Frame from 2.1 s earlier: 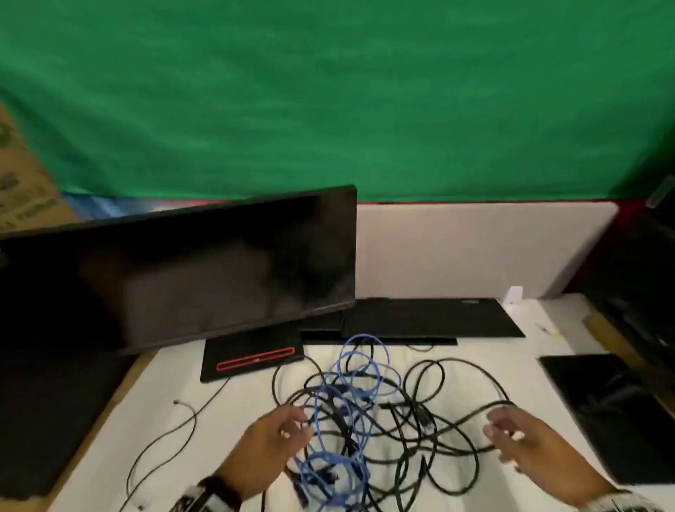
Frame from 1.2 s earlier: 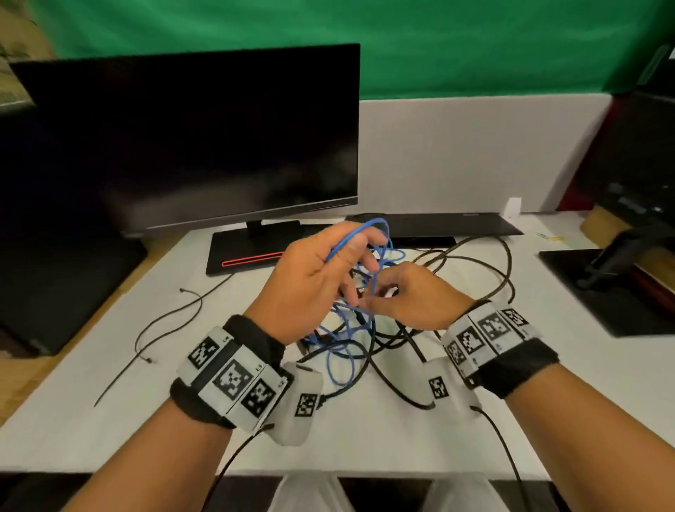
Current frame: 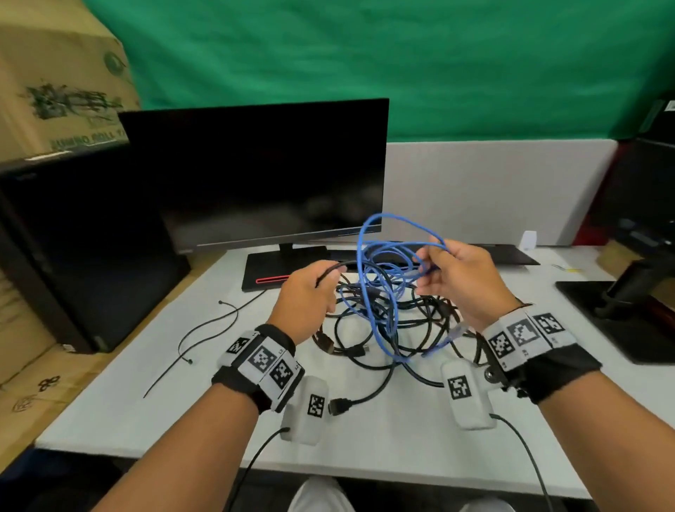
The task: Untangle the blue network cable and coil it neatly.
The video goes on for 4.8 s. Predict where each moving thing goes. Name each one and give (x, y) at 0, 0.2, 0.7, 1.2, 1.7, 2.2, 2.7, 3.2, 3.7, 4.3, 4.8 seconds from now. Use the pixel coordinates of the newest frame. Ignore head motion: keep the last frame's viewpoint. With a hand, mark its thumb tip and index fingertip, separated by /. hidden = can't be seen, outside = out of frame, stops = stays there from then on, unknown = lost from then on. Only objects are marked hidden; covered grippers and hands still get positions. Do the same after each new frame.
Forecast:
blue network cable: (392, 269) (399, 246) (405, 245) (424, 241) (419, 277) (397, 325) (377, 365) (364, 471) outside outside outside
tangle of black cables: (395, 322) (403, 324) (402, 331) (403, 324) (403, 339) stops
left hand: (333, 267)/(347, 267) (350, 262)/(365, 265) (376, 298)/(380, 314) (333, 248)/(344, 245) (370, 284)/(377, 289) (352, 333)/(367, 327) (299, 408)/(354, 389) (372, 464)/(381, 474) outside outside (343, 485)/outside
right hand: (426, 249)/(415, 260) (421, 245)/(407, 271) (435, 239)/(436, 266) (444, 226)/(441, 260) (429, 277)/(426, 301) (463, 307)/(455, 323) (497, 346)/(484, 354) (481, 455)/(469, 415) outside outside outside/(421, 453)

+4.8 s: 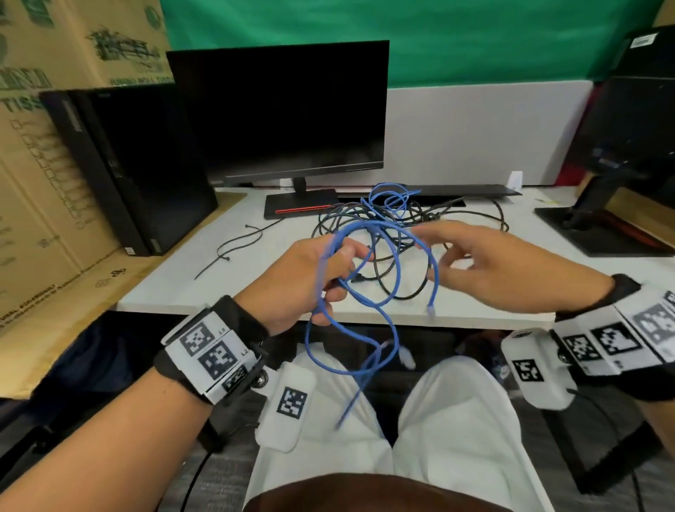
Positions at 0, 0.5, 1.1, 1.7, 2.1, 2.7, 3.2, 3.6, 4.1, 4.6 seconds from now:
blue network cable: (371, 285) (387, 312) (393, 280) (381, 279) (381, 278) (397, 305) (389, 290) (394, 294) (398, 296) (398, 291)
left hand: (353, 249)/(373, 261) (365, 270)/(376, 271) (350, 273)/(365, 269) (327, 260)/(324, 275) (299, 237)/(315, 252) (390, 285)/(385, 268) (344, 305)/(327, 317) (315, 282)/(325, 292) (324, 249)/(321, 267) (392, 339)/(404, 295)
right hand: (425, 271)/(403, 238) (411, 242)/(408, 253) (423, 227)/(434, 257) (441, 218)/(471, 247) (451, 242)/(495, 283) (429, 210)/(422, 254) (497, 149)/(498, 201) (500, 154)/(504, 197) (454, 214)/(448, 238) (459, 179)/(444, 210)

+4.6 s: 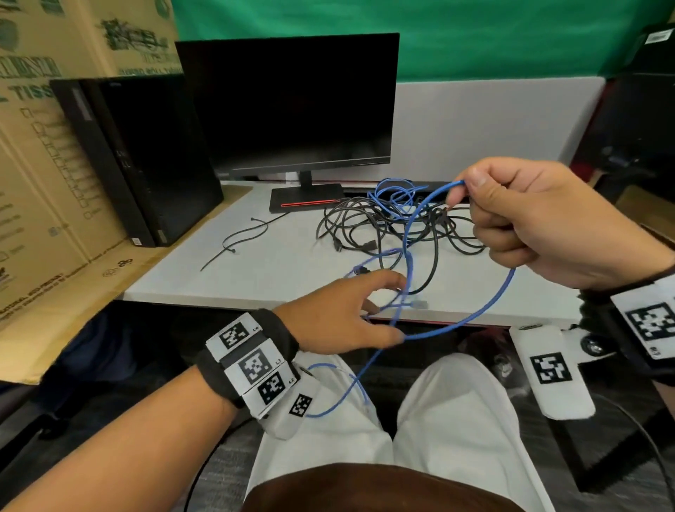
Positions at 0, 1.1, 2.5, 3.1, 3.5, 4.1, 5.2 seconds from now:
blue network cable: (406, 283) (426, 293) (347, 331) (380, 253) (385, 260) (367, 307) (388, 254)
left hand: (399, 331)/(411, 288) (407, 329)/(414, 331) (333, 221)/(349, 248) (349, 202)/(378, 289) (349, 196)/(350, 258) (371, 244)/(354, 300) (362, 237)/(375, 277)
right hand: (471, 170)/(455, 202) (483, 165)/(476, 188) (386, 387)/(385, 383) (412, 231)/(380, 234) (412, 237)/(386, 229) (369, 327)/(389, 349) (428, 230)/(412, 247)

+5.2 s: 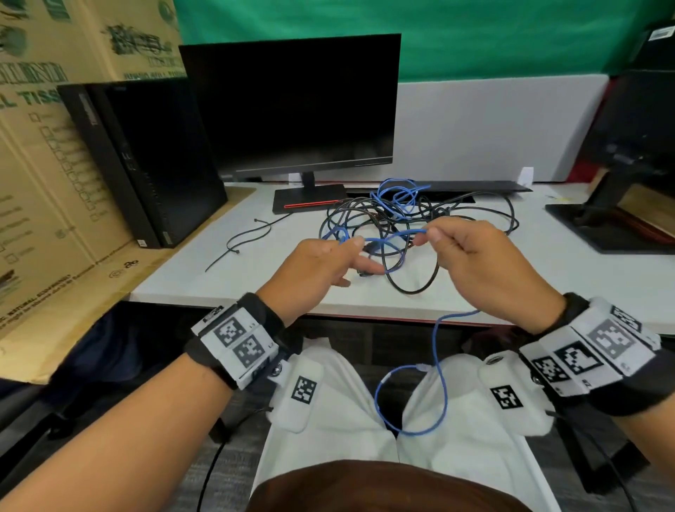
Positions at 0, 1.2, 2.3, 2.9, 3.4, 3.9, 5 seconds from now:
blue network cable: (390, 253) (403, 308) (344, 274) (393, 293) (385, 298) (391, 300) (386, 287)
left hand: (364, 237)/(377, 276) (389, 226)/(367, 271) (347, 217)/(342, 260) (392, 245)/(360, 294) (372, 229)/(337, 279) (376, 225)/(372, 283) (363, 219)/(333, 269)
right hand: (430, 229)/(414, 246) (390, 274)/(368, 257) (366, 389)/(382, 384) (403, 252)/(391, 259) (397, 252)/(374, 270) (385, 274)/(403, 252) (428, 273)/(422, 253)

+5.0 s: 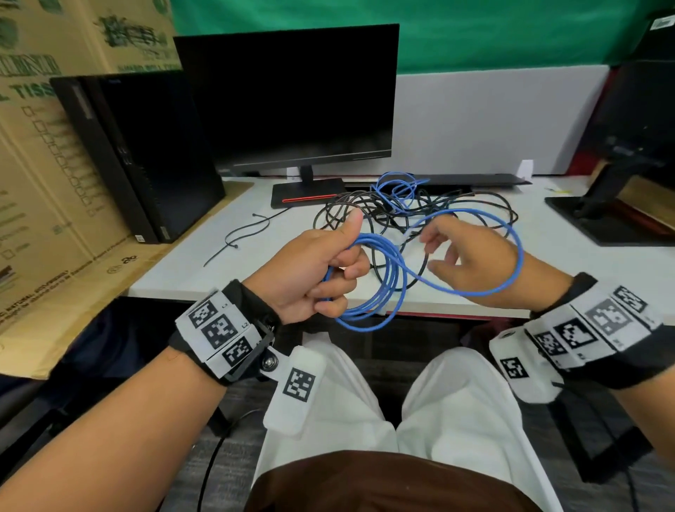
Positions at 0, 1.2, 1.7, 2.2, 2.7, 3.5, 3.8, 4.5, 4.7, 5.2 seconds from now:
blue network cable: (385, 280) (385, 276) (390, 309) (373, 268) (382, 299) (372, 280) (376, 278) (367, 256) (390, 270) (384, 290)
left hand: (361, 211)/(331, 262) (374, 236)/(375, 256) (396, 274)/(403, 274) (363, 237)/(378, 234) (388, 261)/(405, 254) (375, 244)/(384, 243) (363, 253)/(359, 255) (338, 229)/(350, 242) (369, 255)/(371, 251) (372, 264)/(366, 272)
right hand: (427, 266)/(421, 245) (401, 269)/(417, 271) (400, 284)/(392, 278) (396, 270)/(383, 266) (403, 285)/(404, 264) (372, 278)/(378, 294) (402, 250)/(407, 267) (393, 260)/(374, 269) (391, 278)/(388, 285) (388, 277)/(400, 271)

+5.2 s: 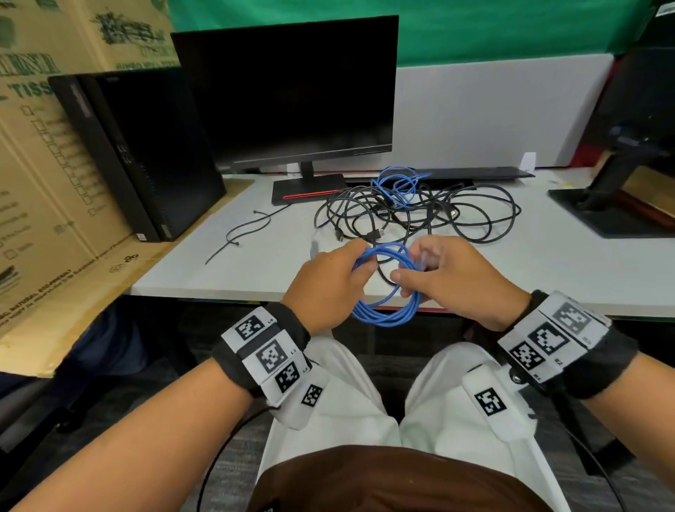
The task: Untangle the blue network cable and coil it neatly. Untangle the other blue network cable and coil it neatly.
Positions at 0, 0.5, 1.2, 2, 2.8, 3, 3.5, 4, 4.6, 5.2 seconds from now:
blue network cable: (386, 285) (380, 279) (373, 269) (389, 278) (381, 296) (375, 293) (377, 283) (420, 275) (463, 224) (544, 232)
left hand: (373, 259)/(368, 268) (367, 246)/(365, 247) (350, 242)/(346, 252) (375, 286)/(345, 221) (374, 263)/(387, 265) (367, 260)/(381, 260) (361, 253)/(374, 247) (402, 260)/(380, 284) (445, 209)/(429, 226) (408, 166)/(403, 177)
right hand: (390, 272)/(402, 266) (378, 298)/(381, 304) (408, 301)/(417, 297) (408, 268)/(417, 265) (387, 290)/(371, 275) (386, 266)/(385, 290) (399, 301)/(403, 273) (432, 224)/(437, 243) (486, 208)/(469, 210) (565, 220)/(569, 232)

